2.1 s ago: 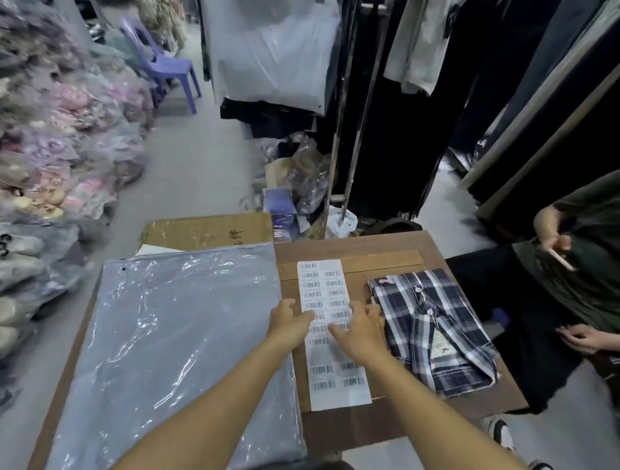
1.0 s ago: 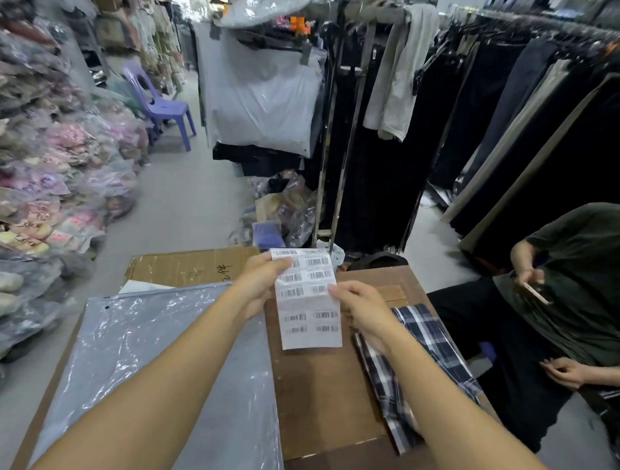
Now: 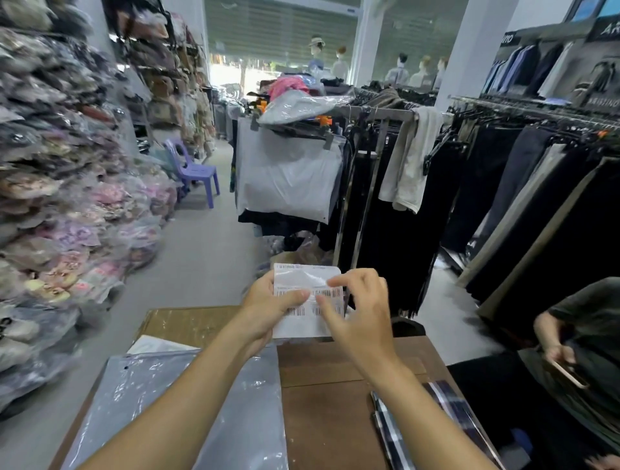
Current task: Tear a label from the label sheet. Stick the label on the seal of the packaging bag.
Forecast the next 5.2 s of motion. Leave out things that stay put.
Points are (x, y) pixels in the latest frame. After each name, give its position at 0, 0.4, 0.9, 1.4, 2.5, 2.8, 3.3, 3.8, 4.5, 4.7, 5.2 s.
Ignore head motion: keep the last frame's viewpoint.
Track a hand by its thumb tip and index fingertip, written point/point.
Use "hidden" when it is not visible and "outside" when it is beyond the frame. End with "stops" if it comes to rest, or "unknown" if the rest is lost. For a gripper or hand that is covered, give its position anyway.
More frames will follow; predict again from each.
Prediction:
white barcode label sheet: (306, 300) (303, 300) (305, 309) (336, 341) (336, 419) stops
small barcode label: (329, 293) (323, 299) (331, 301) (387, 299) (349, 358) (319, 364) (279, 371) (292, 383) (283, 408) (279, 409) (276, 406)
grey translucent plastic packaging bag: (184, 426) (184, 426) (184, 426) (184, 426) (184, 426) (184, 426) (184, 426) (173, 461) outside outside outside
left hand: (309, 294)/(304, 277) (304, 300)/(302, 280) (302, 307)/(299, 287) (331, 362)/(328, 342) (337, 361)/(337, 380) (321, 351)/(325, 353) (275, 368)/(277, 369) outside/(251, 394) outside/(265, 451) (272, 397)/(261, 416) (269, 412)/(269, 402)
right hand: (320, 294)/(331, 283) (308, 304)/(316, 299) (331, 298)/(330, 305) (396, 297)/(393, 298) (353, 357)/(352, 363) (320, 364)/(318, 365) (289, 373)/(293, 363) (308, 385)/(303, 385) (293, 409)/(292, 410) (289, 410)/(288, 411) (287, 404)/(285, 406)

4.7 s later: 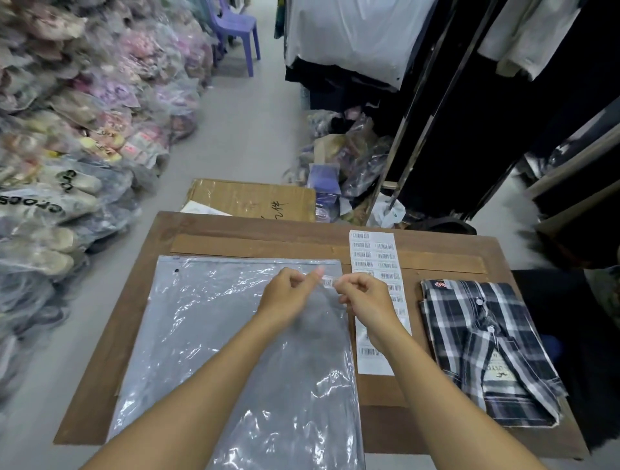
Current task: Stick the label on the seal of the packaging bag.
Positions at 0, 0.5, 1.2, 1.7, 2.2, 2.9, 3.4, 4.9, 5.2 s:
small barcode label: (327, 281) (324, 278) (322, 278) (322, 277) (323, 279) (323, 279) (322, 277) hidden (330, 306)
grey translucent plastic packaging bag: (244, 357) (244, 357) (244, 357) (244, 357) (244, 357) (244, 357) (244, 357) (224, 355) (209, 313)
left hand: (323, 268)/(309, 284) (315, 282)/(316, 273) (315, 276)/(304, 262) (310, 275)/(304, 259) (317, 277)/(300, 260) (315, 275)/(300, 265) (320, 266)/(302, 263) (265, 271)/(252, 266) (277, 223)/(277, 250)
right hand: (338, 283)/(336, 284) (334, 278)/(332, 279) (331, 277)/(331, 277) (333, 278)/(331, 279) (330, 279)/(347, 274) (334, 278)/(348, 276) (321, 267)/(342, 274) (277, 255)/(278, 253) (287, 255)/(291, 251)

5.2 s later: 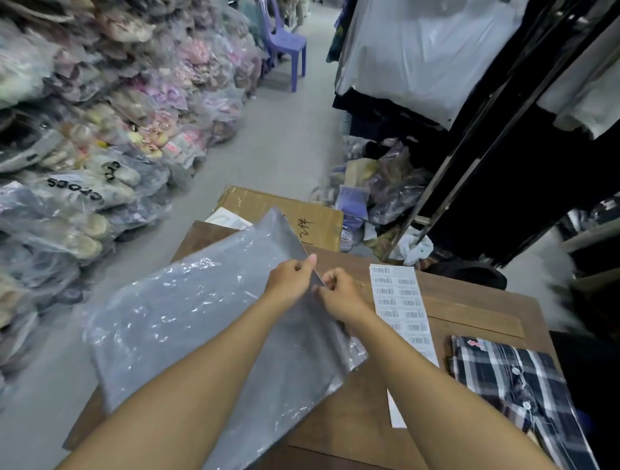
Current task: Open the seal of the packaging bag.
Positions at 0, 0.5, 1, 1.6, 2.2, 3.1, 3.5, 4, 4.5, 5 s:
small barcode label: (356, 350) (322, 378) (286, 408) (286, 388) (287, 367) (292, 374) (274, 396) (263, 405) (292, 356) (291, 367)
grey translucent plastic packaging bag: (228, 329) (228, 294) (229, 306) (232, 305) (245, 289) (224, 301) (223, 305) (218, 313) (224, 290) (240, 290)
left hand: (313, 254)/(308, 281) (325, 292)/(315, 297) (328, 310)/(329, 311) (339, 319)/(327, 297) (300, 248)/(304, 245) (290, 271)/(315, 251) (296, 294)/(326, 273) (288, 301)/(319, 292) (289, 272)/(307, 230) (318, 277)/(329, 238)
right hand: (317, 287)/(322, 284) (318, 298)/(319, 306) (334, 297)/(338, 300) (326, 294)/(340, 304) (352, 296)/(367, 296) (316, 321)/(323, 284) (349, 251)/(348, 269) (354, 247)/(355, 257) (309, 339)/(317, 289) (387, 295)/(388, 286)

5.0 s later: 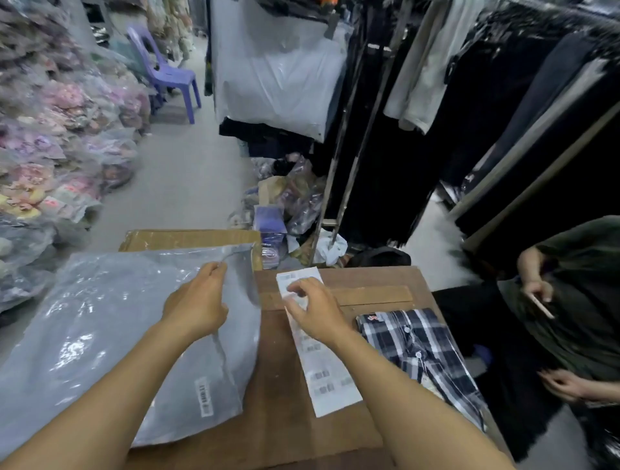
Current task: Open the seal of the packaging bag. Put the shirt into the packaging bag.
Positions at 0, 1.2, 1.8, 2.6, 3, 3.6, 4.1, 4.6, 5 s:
small barcode label: (203, 397) (217, 401) (221, 400) (217, 419) (190, 420) (198, 417) (191, 418) (171, 415) (170, 408)
grey translucent plastic packaging bag: (131, 337) (159, 327) (156, 331) (145, 339) (113, 344) (122, 349) (112, 350) (106, 342) (98, 338)
folded dark plaid shirt: (421, 363) (412, 360) (409, 358) (306, 332) (250, 347) (251, 346) (221, 332) (102, 331) (83, 327)
left hand: (216, 300)/(221, 260) (237, 313)/(246, 274) (241, 314)/(250, 273) (237, 328)/(248, 267) (226, 332)/(227, 272) (239, 338)/(238, 279) (230, 334)/(229, 272) (215, 327)/(218, 261) (210, 325)/(214, 262)
right hand: (286, 298)/(288, 290) (404, 316)/(419, 300) (397, 323)/(403, 314) (288, 299)/(285, 282) (230, 314)/(237, 286) (289, 329)/(303, 327) (269, 309)/(263, 304) (202, 269)/(176, 269) (195, 277)/(178, 272)

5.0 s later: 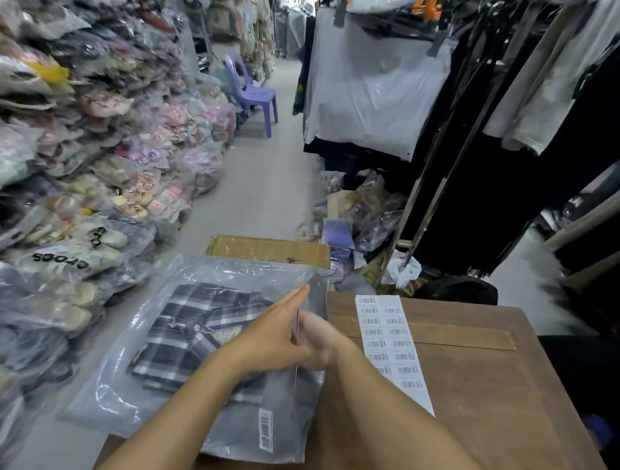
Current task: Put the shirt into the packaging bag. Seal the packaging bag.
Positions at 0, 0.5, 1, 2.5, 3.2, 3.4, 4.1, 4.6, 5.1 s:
small barcode label: (265, 429) (290, 451) (298, 460) (316, 452) (318, 452) (318, 450) (371, 376) (377, 339) (355, 287)
grey translucent plastic packaging bag: (208, 347) (225, 358) (226, 355) (244, 353) (252, 353) (253, 351) (268, 348) (264, 355) (277, 371)
folded dark plaid shirt: (205, 339) (221, 348) (217, 348) (236, 340) (245, 340) (245, 338) (266, 348) (264, 353) (276, 374)
left hand: (305, 350)/(308, 284) (337, 371)/(339, 302) (337, 275)/(343, 265) (346, 260)/(345, 270) (346, 256)/(349, 265) (344, 254)/(348, 258) (307, 259)/(303, 239) (240, 284)/(228, 283) (210, 343)/(197, 353)
right hand: (289, 297)/(274, 290) (341, 283)/(340, 292) (342, 286)/(341, 290) (349, 371)/(352, 377) (351, 466)/(353, 466) outside (378, 382)/(371, 373) (382, 337)/(389, 337) (355, 339)/(369, 349)

